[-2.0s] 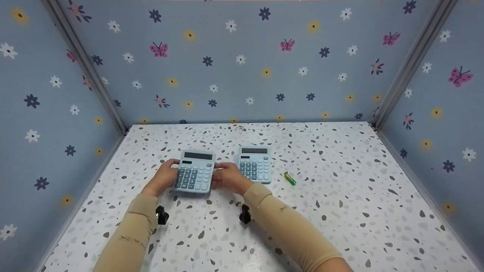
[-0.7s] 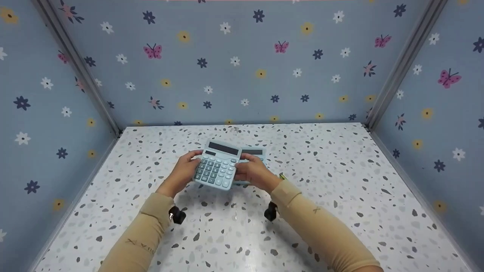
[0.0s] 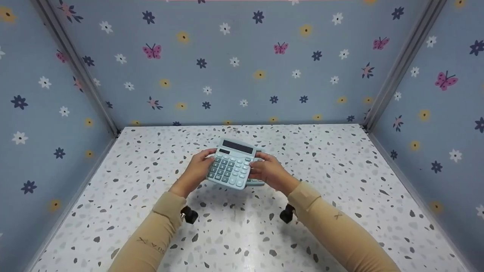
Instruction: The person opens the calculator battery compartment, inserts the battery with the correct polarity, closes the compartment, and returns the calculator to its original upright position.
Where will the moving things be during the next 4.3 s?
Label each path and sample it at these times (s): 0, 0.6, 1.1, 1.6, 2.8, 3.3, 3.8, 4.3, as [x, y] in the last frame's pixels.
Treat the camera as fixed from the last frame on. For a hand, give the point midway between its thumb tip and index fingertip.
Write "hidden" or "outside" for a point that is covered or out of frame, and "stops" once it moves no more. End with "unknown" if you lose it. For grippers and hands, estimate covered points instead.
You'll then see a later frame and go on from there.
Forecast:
light blue calculator: [232, 163] [244, 169] [250, 181] [254, 191] [268, 184] stops
left hand: [211, 149] [223, 153] [232, 162] [239, 169] [244, 176] [248, 184] [253, 186] [252, 187]
right hand: [242, 157] [253, 160] [261, 161] [262, 173] [274, 170] [275, 173] stops

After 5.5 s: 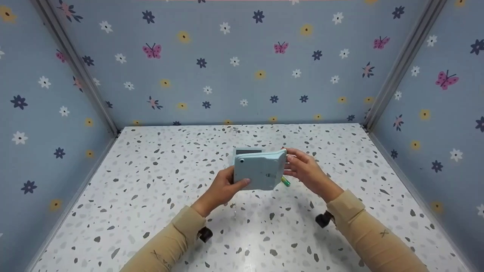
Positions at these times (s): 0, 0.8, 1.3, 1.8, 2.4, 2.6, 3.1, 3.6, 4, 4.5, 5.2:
right hand: [278, 151] [274, 158] [274, 162] [274, 159] [266, 161] [264, 162] [265, 161] [266, 162] [266, 161] [266, 164] [264, 165]

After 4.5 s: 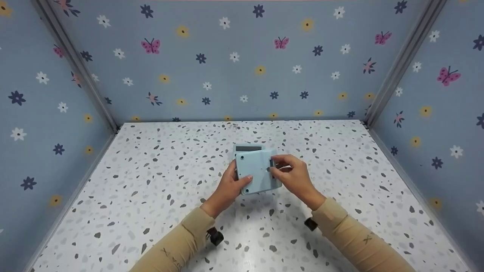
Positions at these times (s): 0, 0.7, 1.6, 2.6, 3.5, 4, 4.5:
light blue battery cover: [274, 166] [272, 166] [276, 165] [295, 156] [311, 158] [317, 165] [319, 171]
left hand: [244, 161] [243, 161] [241, 160] [236, 158] stops
right hand: [265, 160] [264, 162] [269, 159] [286, 148] [301, 150] [307, 157] [310, 166]

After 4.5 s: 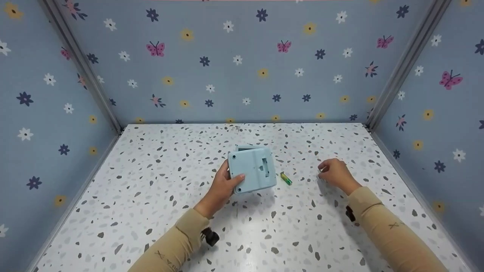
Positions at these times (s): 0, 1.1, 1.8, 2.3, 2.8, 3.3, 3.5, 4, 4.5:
right hand: [313, 168] [313, 172] [311, 164] [300, 163] [290, 166] [282, 168] [280, 170] [277, 173] [277, 176]

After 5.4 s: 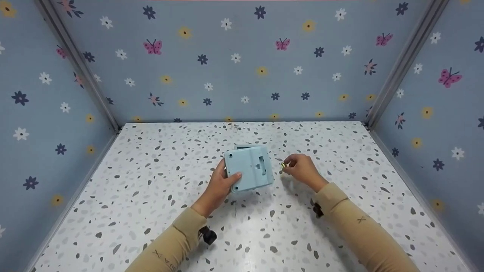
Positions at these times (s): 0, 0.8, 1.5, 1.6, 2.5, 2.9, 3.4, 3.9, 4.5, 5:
green and gold battery: [285, 167] [282, 163] [275, 162] [275, 162] [267, 166] [267, 168] [268, 169] stops
right hand: [278, 163] [275, 159] [269, 158] [268, 158] [262, 159] [262, 161] [263, 158] [266, 156] [264, 157] [264, 159]

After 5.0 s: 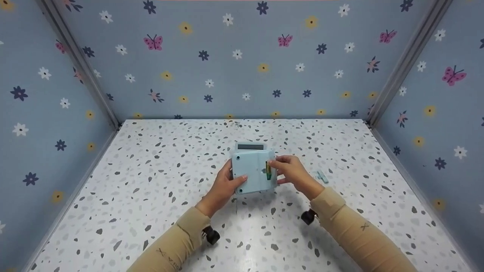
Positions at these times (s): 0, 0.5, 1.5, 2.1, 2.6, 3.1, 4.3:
right hand: [265, 156] [264, 158] [280, 153] [294, 153] [304, 155] [311, 160] [316, 172]

